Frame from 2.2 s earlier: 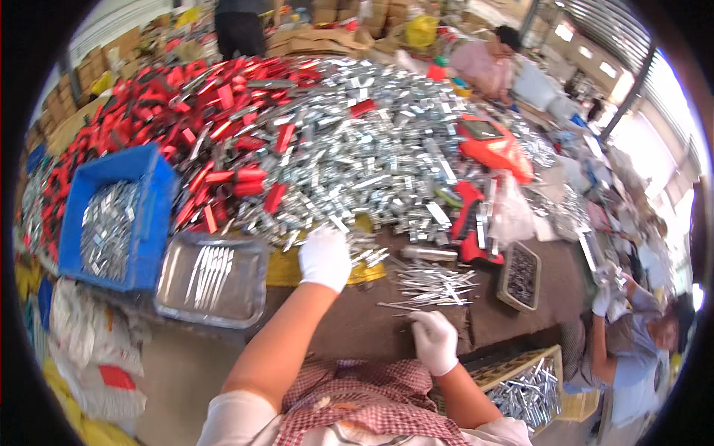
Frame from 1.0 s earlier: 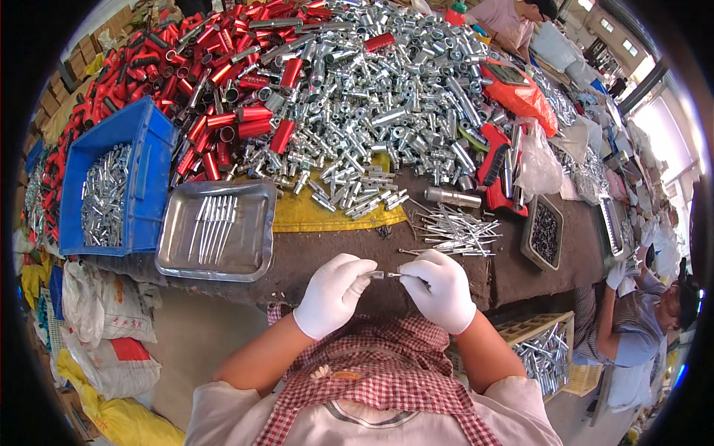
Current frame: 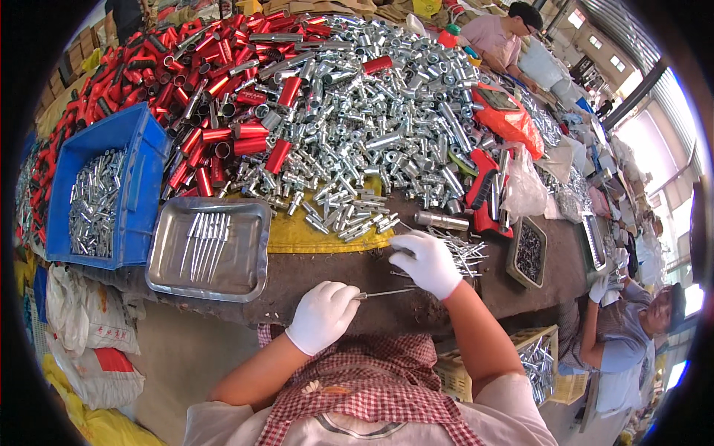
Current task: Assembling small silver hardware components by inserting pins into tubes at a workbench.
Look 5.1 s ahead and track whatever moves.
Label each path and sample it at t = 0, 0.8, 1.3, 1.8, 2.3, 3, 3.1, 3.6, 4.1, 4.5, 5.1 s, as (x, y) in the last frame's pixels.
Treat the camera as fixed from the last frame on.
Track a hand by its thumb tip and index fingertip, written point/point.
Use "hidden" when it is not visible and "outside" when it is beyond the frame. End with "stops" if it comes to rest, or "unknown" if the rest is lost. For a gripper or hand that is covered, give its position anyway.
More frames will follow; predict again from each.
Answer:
thin silver pin: (389, 292) (379, 287) (393, 287) (368, 296) hidden hidden hidden (374, 284) (381, 286) (387, 288) (380, 291)
left hand: (355, 304)/(356, 294) (350, 297)/(349, 291) (364, 295)/(364, 292) (361, 299)/(362, 291) (353, 300)/(355, 296) (352, 298)/(347, 299) (363, 299)/(357, 298) (373, 290)/(367, 278) (378, 296)/(368, 297) (352, 272)/(350, 260) (370, 303)/(369, 293)
right hand: (392, 261)/(392, 244) (372, 240)/(376, 238) (412, 275)/(409, 266) (372, 297)/(374, 293) (363, 301)/(367, 299) (364, 307)/(369, 303) (372, 304)/(376, 300) (379, 299)/(376, 292) (403, 293)/(401, 275) (398, 293)/(396, 275) (390, 289)/(388, 285)

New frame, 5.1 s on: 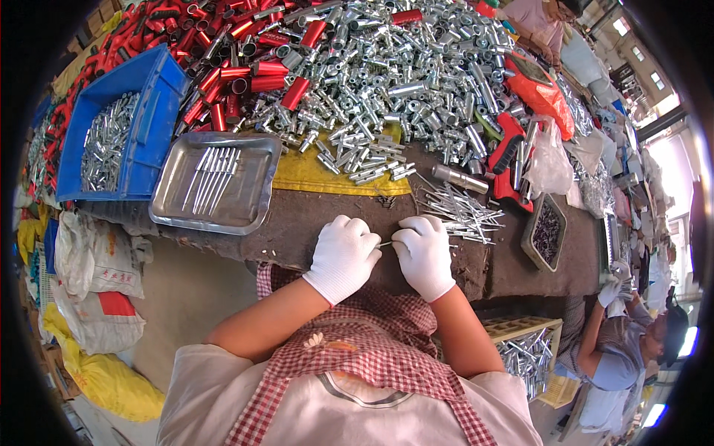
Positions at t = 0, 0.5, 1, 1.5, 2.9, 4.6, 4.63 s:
thin silver pin: (387, 243) (390, 244) (388, 248) (383, 244) (373, 248) (389, 243) (395, 243)
left hand: (375, 254)/(374, 243) (369, 254)/(370, 237) (364, 254)/(365, 242) (361, 251)/(359, 242) (366, 251)/(365, 247) (363, 248)/(360, 247) (361, 249)/(358, 247)
right hand: (398, 242)/(397, 237) (401, 244)/(402, 240) (398, 248)/(400, 245) (400, 242)/(401, 227) (376, 253)/(377, 248) (412, 230)/(410, 216) (424, 218)/(424, 204)

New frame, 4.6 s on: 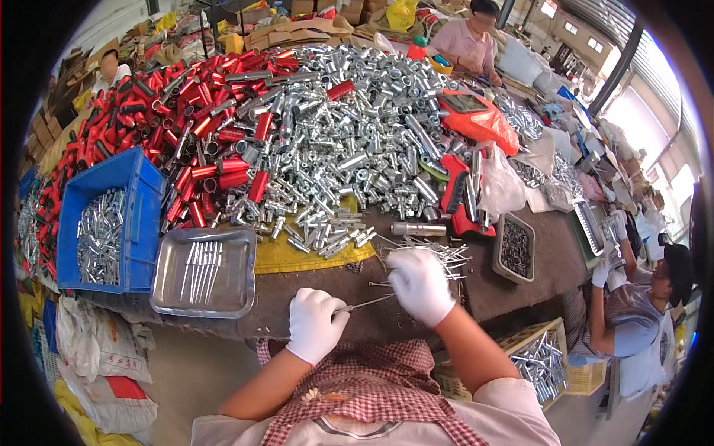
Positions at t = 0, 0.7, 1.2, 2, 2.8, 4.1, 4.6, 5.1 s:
thick steel cylinder tool: (418, 229) (420, 275) (381, 323) (378, 316) (466, 294) (473, 279) stops
small silver tube: (345, 309) (345, 312) (346, 314) (340, 314) (349, 313) (164, 222) (190, 252) (191, 254)
thin silver pin: (373, 301) (370, 298) (357, 311) (352, 309) (371, 304) hidden (187, 281) (188, 284)
left hand: (344, 313)/(341, 312) (346, 309)/(340, 311) (346, 316)/(341, 314) (346, 315)/(344, 311) (353, 314)/(346, 312) (176, 229)/(176, 229) (188, 248)/(186, 260) (277, 242)/(276, 228)
right hand: (393, 274)/(390, 261) (410, 293)/(415, 261) (379, 346)/(388, 310) (382, 340)/(387, 306) (473, 307)/(472, 290) (346, 323)/(338, 305) (436, 270)/(437, 258) (422, 276)/(422, 276)

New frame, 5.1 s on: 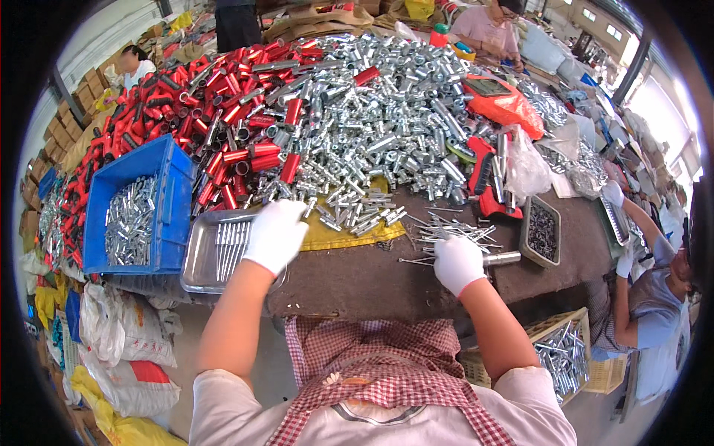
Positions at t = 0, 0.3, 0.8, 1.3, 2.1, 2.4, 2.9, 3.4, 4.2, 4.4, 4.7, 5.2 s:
small silver tube: hidden hidden (332, 264) (359, 279) (380, 289) (365, 288) (362, 290) (377, 288) (374, 289) (375, 289) (373, 292) (380, 283)
thin silver pin: hidden hidden (412, 262) (402, 274) (391, 289) (378, 287) (389, 286) (401, 283) (380, 287) (381, 287) (384, 285) (391, 281)
left hand: (302, 224)/(300, 211) (313, 224)/(314, 225) (331, 264)/(328, 258) (360, 281)/(354, 277) (376, 299)/(375, 288) (365, 298)/(363, 291) (355, 296)/(354, 291) (369, 293)/(366, 291) (375, 295)/(371, 291) (375, 293)/(371, 290) (375, 296)/(372, 295) (378, 289)/(376, 287)
right hand: (443, 255)/(443, 256) (438, 243)/(439, 238) (413, 288)/(406, 268) (409, 281)/(406, 276) (400, 291)/(400, 288) (388, 279)/(388, 271) (369, 242)/(374, 243) (381, 234)/(379, 223) (381, 294)/(382, 290) (381, 295)/(384, 292) (381, 298)/(383, 294) (399, 283)/(400, 277)

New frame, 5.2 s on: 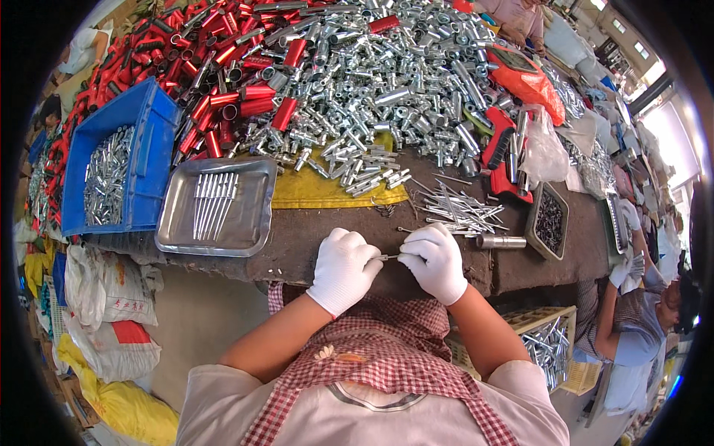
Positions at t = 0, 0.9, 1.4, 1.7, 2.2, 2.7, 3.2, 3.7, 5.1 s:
small silver tube: (382, 258) (368, 259) (379, 254) (380, 269) (316, 258) (184, 180) (192, 191) stops
thin silver pin: (394, 256) hidden hidden (394, 266) (344, 269) (185, 229) (182, 221) stops
left hand: (377, 261)/(375, 259) (359, 261)/(362, 260) (368, 260)/(367, 254) (378, 268)/(373, 268) (328, 262)/(320, 239) (191, 182)/(190, 183) (185, 189)/(184, 195) (311, 184)/(305, 172) (364, 253)/(362, 245)
right hand: (401, 257)/(404, 252) (370, 267)/(377, 265) (378, 274)/(380, 266) (392, 269)/(390, 250) (345, 271)/(336, 264) (394, 259)/(387, 250) (457, 247)/(458, 236) (435, 197)/(440, 196) (381, 251)/(374, 244)

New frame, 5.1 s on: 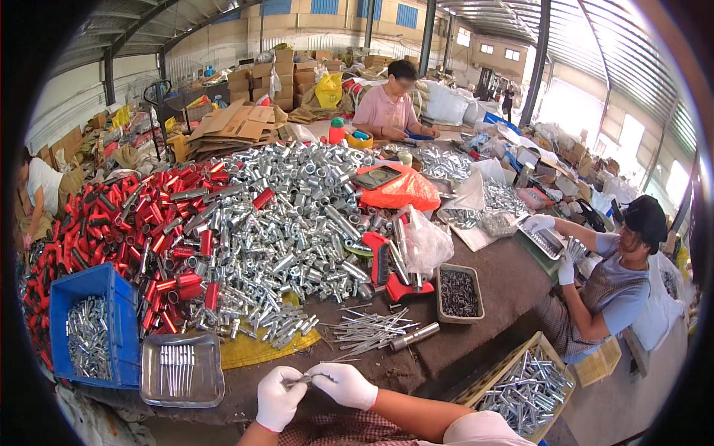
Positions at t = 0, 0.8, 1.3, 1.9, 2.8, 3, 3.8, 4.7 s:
small silver tube: (295, 381) (302, 374) (312, 375) (316, 384) (306, 388) (308, 385) (305, 379) (299, 385)
left hand: (303, 383)/(298, 377) (300, 380)/(298, 371) (303, 381)/(302, 373) (312, 390)/(309, 382) (305, 391)/(302, 387) (306, 389)/(304, 385) (305, 384)/(302, 381) (277, 419)/(276, 421)
right hand: (314, 378)/(309, 374) (324, 372)/(324, 368) (330, 375)/(332, 373) (331, 382)/(332, 379) (308, 346)/(309, 345) (307, 336)/(308, 333) (310, 370)/(312, 366) (283, 416)/(281, 414)

